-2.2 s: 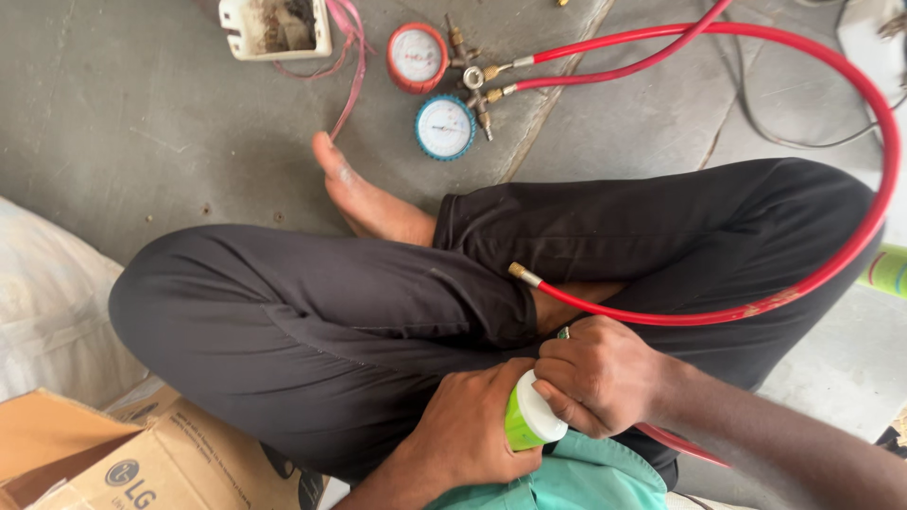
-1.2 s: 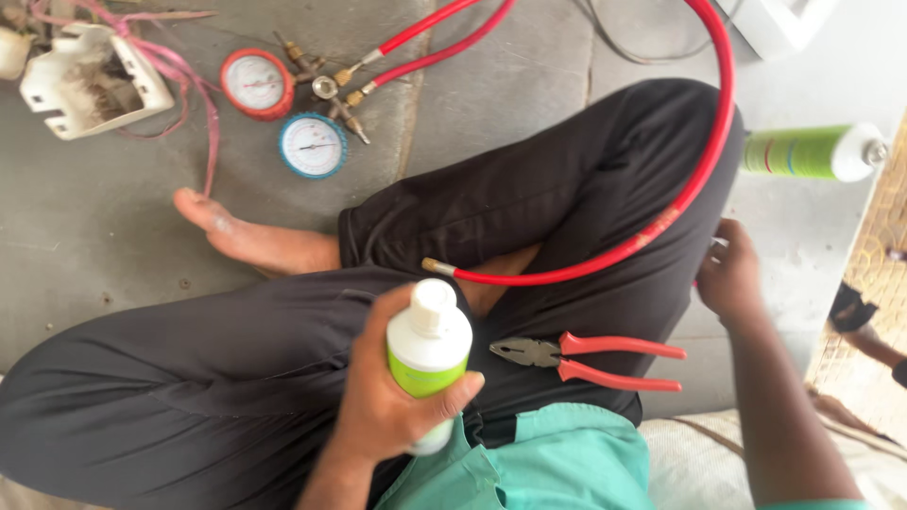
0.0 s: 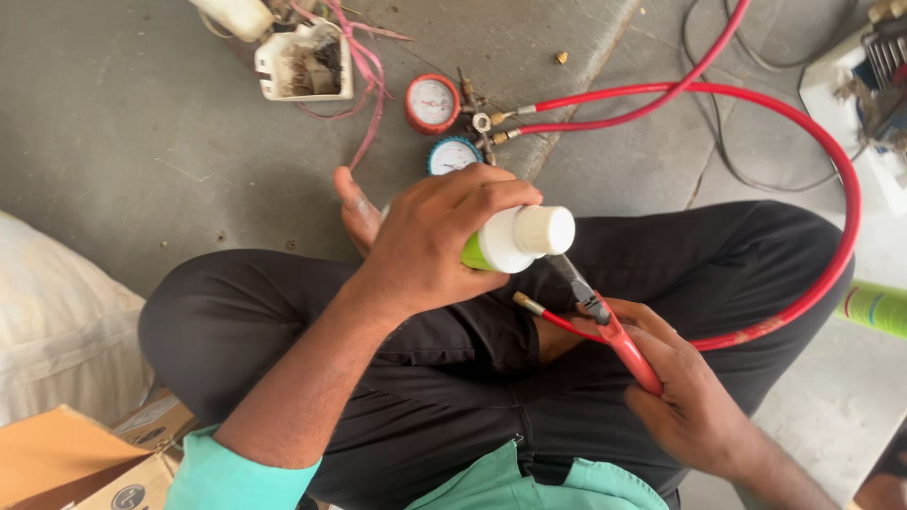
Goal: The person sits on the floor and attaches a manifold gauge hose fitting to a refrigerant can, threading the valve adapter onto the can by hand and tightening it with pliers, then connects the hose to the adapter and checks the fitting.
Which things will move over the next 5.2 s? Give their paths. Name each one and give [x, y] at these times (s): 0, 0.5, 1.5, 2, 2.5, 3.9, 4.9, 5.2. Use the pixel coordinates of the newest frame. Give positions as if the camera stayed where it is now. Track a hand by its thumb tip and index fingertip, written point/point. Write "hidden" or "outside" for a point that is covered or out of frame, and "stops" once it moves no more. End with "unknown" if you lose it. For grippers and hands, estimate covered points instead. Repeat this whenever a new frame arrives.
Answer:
green and white refrigerant can: [479, 244] [481, 235] [504, 290] [508, 289] [510, 288] [479, 371] [426, 351] [423, 347]
white plastic can cap: [546, 231] [549, 246] [560, 271] [560, 275] [572, 299] [747, 202] [815, 230] [784, 245]
red-handled pliers: [604, 319] [611, 318] [623, 355] [631, 353] [630, 368] [861, 274] [851, 304] [853, 331]
left hand: [514, 266]/[529, 194] [512, 266]/[536, 209] [536, 310]/[546, 238] [545, 302]/[548, 240] [540, 311]/[564, 261] [509, 403]/[496, 325] [453, 371]/[436, 302] [445, 364]/[427, 293]
right hand: [642, 396]/[585, 320] [656, 399]/[590, 333] [657, 427]/[607, 379] [664, 435]/[593, 364] [647, 435]/[604, 388] [855, 311]/[876, 268] [749, 310]/[749, 286] [760, 358]/[754, 307]

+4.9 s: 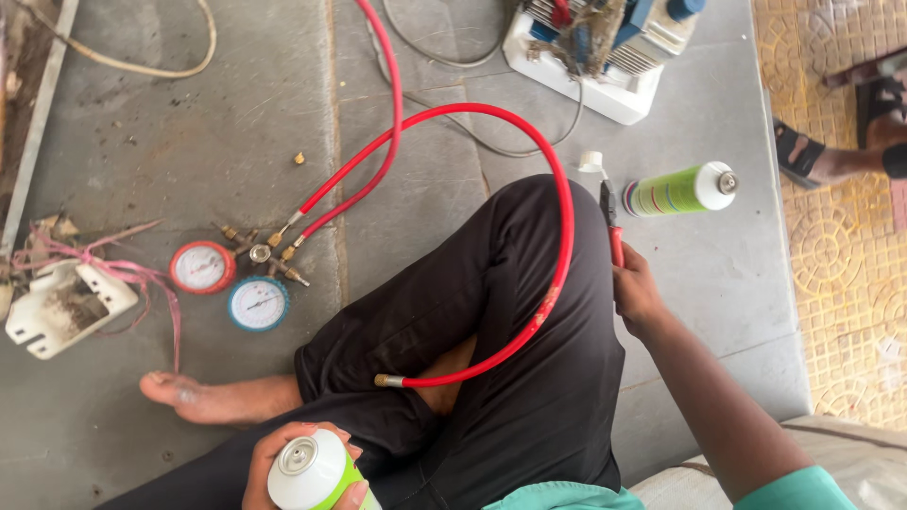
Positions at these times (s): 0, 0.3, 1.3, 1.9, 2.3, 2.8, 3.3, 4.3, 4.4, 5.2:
green and white refrigerant can: [323, 482] [327, 476] [253, 469] [245, 464] [237, 450] [247, 434] [208, 472] [208, 477] [201, 476] [216, 465]
white plastic can cap: [591, 163] [579, 188] hidden hidden hidden hidden hidden hidden hidden hidden
red-handled pliers: [614, 229] [619, 255] hidden hidden hidden hidden hidden hidden hidden hidden
valve adapter with red knob: hidden hidden hidden [393, 327] [380, 335] [357, 346] [396, 303] [360, 349] [352, 352] [340, 364]
left hand: [362, 481]/[311, 429] [352, 478]/[298, 426] [369, 436]/[310, 398] [397, 403]/[354, 359] [402, 402]/[355, 354] [401, 394]/[353, 347] [395, 423]/[337, 379] [389, 412]/[347, 362] [383, 411]/[339, 359] [378, 417]/[329, 359]
right hand: [588, 255]/[581, 232] [619, 289]/[595, 247] [623, 273]/[619, 264] [421, 303]/[395, 292] [400, 320]/[377, 297] [378, 351]/[362, 303] [408, 315]/[408, 274] [385, 329]/[370, 333] [379, 339]/[361, 335] [361, 376]/[340, 340]

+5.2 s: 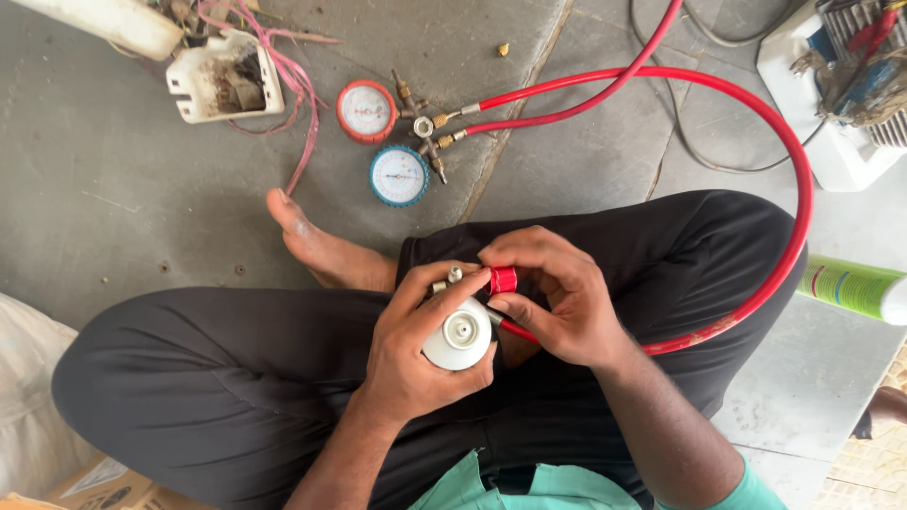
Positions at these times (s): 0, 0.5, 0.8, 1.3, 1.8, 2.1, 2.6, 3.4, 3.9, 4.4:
green and white refrigerant can: [458, 337] [456, 336] [447, 335] [497, 358] [485, 320] stops
valve adapter with red knob: [485, 280] [482, 281] [478, 285] [528, 250] [499, 288] [495, 309] [493, 312] [504, 335] [514, 357] [499, 325]
left hand: [492, 348]/[485, 272] [490, 349]/[482, 270] [487, 354]/[481, 280] [545, 386]/[521, 340] [488, 295]/[486, 269] [483, 313]/[479, 298] [484, 322]/[476, 308] [478, 341]/[489, 336] [498, 357]/[505, 343] [498, 315]/[486, 302]
right hand: [503, 303]/[491, 257] [498, 302]/[479, 257] [494, 309]/[484, 257] [548, 262]/[535, 243] [513, 311]/[509, 276] [508, 310]/[477, 293] [496, 330]/[465, 287] [519, 349]/[460, 316] [528, 341]/[458, 318] [485, 348]/[495, 245]

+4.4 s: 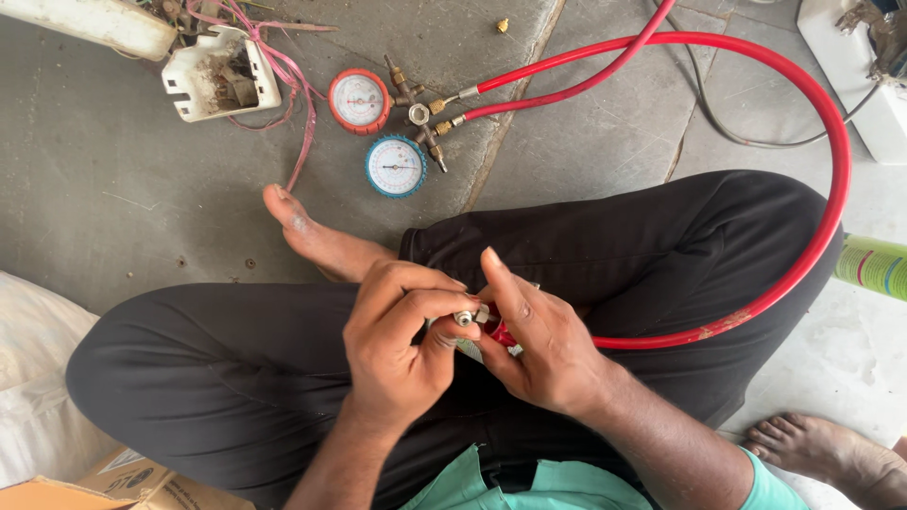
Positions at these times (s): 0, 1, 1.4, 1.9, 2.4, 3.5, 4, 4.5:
green and white refrigerant can: [467, 320] [467, 320] [467, 320] [467, 320] [467, 320] [467, 320] [503, 341] [486, 323]
valve adapter with red knob: [488, 323] [508, 351] [503, 370] [503, 360] [487, 356] [491, 347] [636, 294] [633, 364]
left hand: [483, 314]/[471, 300] [496, 344]/[475, 335] [488, 368]/[465, 344] [477, 384]/[460, 363] [472, 362]/[447, 346] [479, 355]/[453, 341] [532, 416]/[554, 332] [534, 381]/[532, 289]
right hand: [475, 345]/[486, 238] [493, 379]/[490, 252] [487, 395]/[464, 290] [496, 413]/[453, 311] [483, 389]/[450, 312] [484, 381]/[458, 284] [610, 314]/[633, 282] [642, 389]/[670, 369]

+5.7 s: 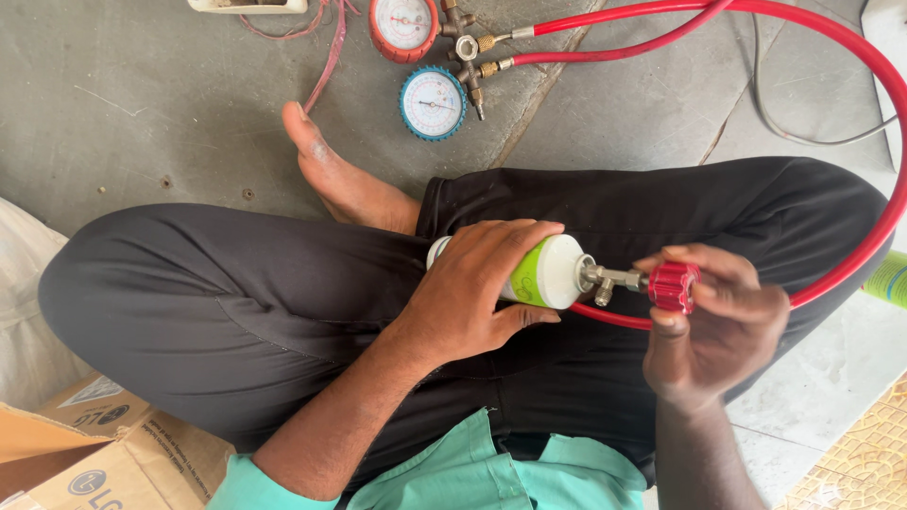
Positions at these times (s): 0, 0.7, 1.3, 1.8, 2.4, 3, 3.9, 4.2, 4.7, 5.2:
green and white refrigerant can: [516, 269] [510, 269] [512, 270] [451, 267] [420, 257] [405, 247] stops
valve adapter with red knob: [641, 282] [640, 280] [644, 274] [618, 316] [574, 308] [564, 286] [573, 282] [568, 290] [569, 291] [564, 286]
left hand: [560, 326]/[557, 225] [554, 332]/[560, 225] [556, 328]/[557, 226] [499, 286]/[545, 250] [461, 288]/[507, 247] [444, 287]/[493, 228] [448, 292]/[492, 226] [449, 293]/[499, 231] [450, 291]/[499, 235] [446, 294]/[494, 228]
right hand: [662, 306]/[708, 292] [660, 320]/[702, 287] [679, 314]/[712, 284] [628, 352]/[646, 299] [572, 332]/[595, 291] [578, 313]/[598, 278] [579, 305]/[600, 296] [590, 320]/[602, 295] [572, 322]/[598, 287] [565, 300]/[589, 276]

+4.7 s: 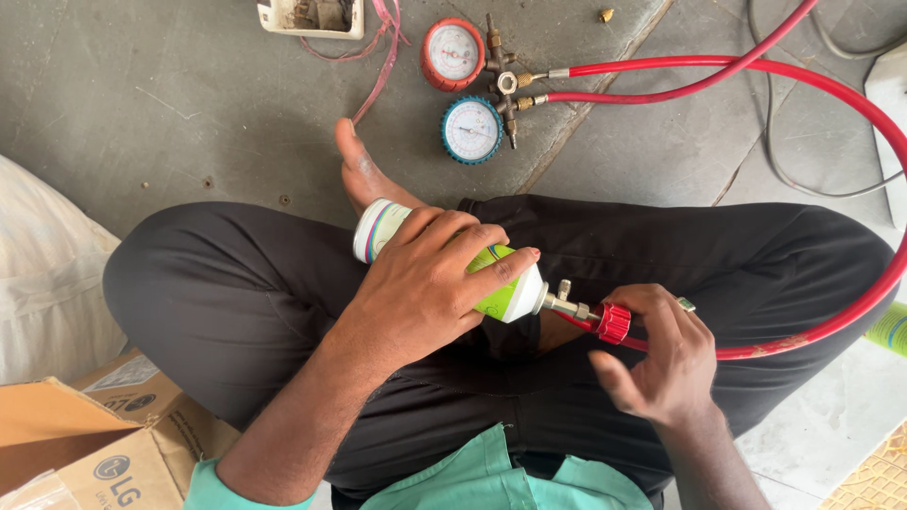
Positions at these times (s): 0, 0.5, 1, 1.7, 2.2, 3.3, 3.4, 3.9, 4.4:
green and white refrigerant can: [453, 262] [449, 262] [474, 325] [496, 286] [497, 354] [460, 318] [454, 310] [495, 281] [523, 308]
valve adapter with red knob: [591, 315] [586, 309] [581, 360] [618, 331] [591, 383] [407, 271] [397, 212] [504, 204] [570, 271]
red hose with brass fitting: [897, 144] [897, 144] [897, 144] [897, 144] [897, 144] outside outside outside outside
left hand: [477, 306]/[533, 255] [473, 308]/[528, 249] [494, 376]/[538, 292] [540, 331]/[573, 283] [506, 407]/[527, 336] [469, 327]/[467, 293] [459, 274]/[454, 246] [534, 257]/[513, 213] [562, 309]/[573, 268]
right hand: [595, 343]/[618, 313] [588, 322]/[610, 301] [562, 357]/[571, 345] [593, 330]/[610, 335] [584, 380]/[600, 369] [554, 318]/[564, 279] [534, 314]/[538, 273] [608, 294]/[603, 255] [600, 303]/[621, 282]

